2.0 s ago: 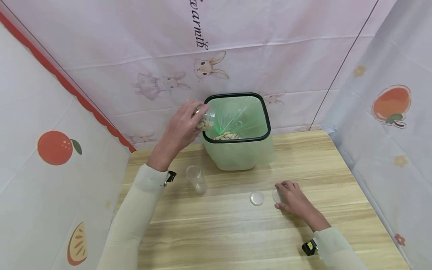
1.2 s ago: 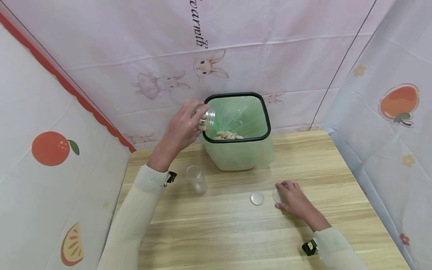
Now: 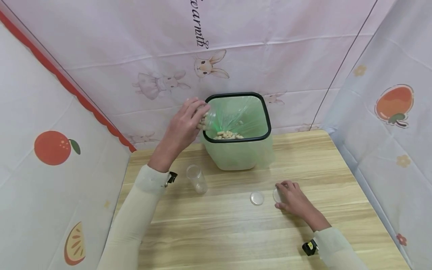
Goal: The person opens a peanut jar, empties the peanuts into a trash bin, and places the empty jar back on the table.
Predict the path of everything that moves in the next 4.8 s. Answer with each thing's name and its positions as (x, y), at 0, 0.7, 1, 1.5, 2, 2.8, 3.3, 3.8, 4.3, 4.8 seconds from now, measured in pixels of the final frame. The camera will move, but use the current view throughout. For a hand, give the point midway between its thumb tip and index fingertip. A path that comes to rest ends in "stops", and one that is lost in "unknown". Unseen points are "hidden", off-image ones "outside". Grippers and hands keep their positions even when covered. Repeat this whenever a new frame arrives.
peanuts in shells: (204, 122) (204, 123) (204, 124) (205, 124) (205, 123) (206, 124) (205, 124) (214, 127) (227, 133) (227, 133)
left hand: (201, 114) (201, 114) (202, 116) (202, 114) (203, 115) (205, 119) stops

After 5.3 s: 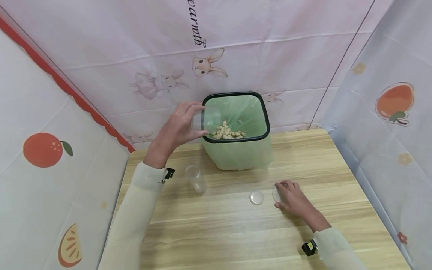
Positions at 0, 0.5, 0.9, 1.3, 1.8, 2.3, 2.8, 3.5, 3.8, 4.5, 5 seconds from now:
clear plastic jar: (207, 119) (201, 120) (198, 121) (195, 124) (193, 132) (198, 143) (213, 159) (230, 180) (229, 184) (228, 188) (228, 190)
left hand: (203, 121) (199, 120) (195, 120) (191, 123) (189, 132) (194, 144) (209, 160) (225, 181) (225, 186) (224, 189) (223, 191)

